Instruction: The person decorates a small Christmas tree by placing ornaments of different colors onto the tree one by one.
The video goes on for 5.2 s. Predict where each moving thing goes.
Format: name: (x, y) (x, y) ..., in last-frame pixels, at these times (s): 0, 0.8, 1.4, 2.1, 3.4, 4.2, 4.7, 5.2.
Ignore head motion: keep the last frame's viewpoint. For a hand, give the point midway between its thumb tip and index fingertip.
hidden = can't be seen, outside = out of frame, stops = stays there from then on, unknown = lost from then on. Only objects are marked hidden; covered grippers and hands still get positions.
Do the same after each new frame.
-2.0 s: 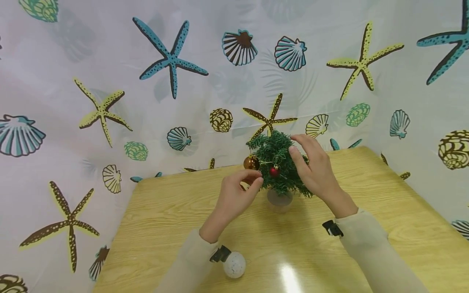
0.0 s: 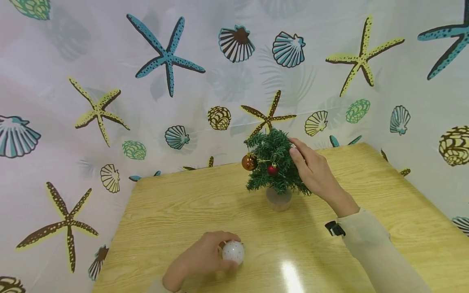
white speckled ball ornament: (233, 253) (234, 248) (240, 232) (250, 213) (254, 199) (254, 199) (258, 203) (266, 203)
small red ball ornament: (273, 170) (264, 169) (260, 168) (245, 160) stops
left hand: (241, 249) (242, 243) (247, 227) (257, 209) (259, 197) (259, 197) (261, 198) (268, 189)
right hand: (289, 144) (287, 147) (287, 155) (273, 165) (267, 175) (265, 184) (268, 179) (267, 180)

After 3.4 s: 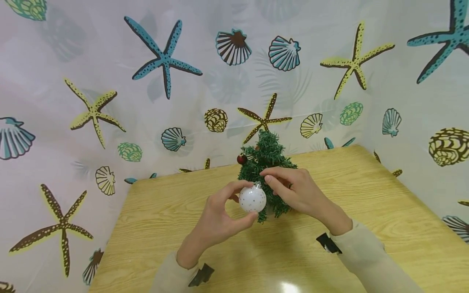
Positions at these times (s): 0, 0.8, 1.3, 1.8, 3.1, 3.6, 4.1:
white speckled ball ornament: (252, 199) (252, 199) (256, 204) (264, 203) (264, 198) (263, 199) (261, 204)
left hand: (256, 197) (256, 198) (259, 199) (266, 190) (261, 174) (261, 176) (262, 181)

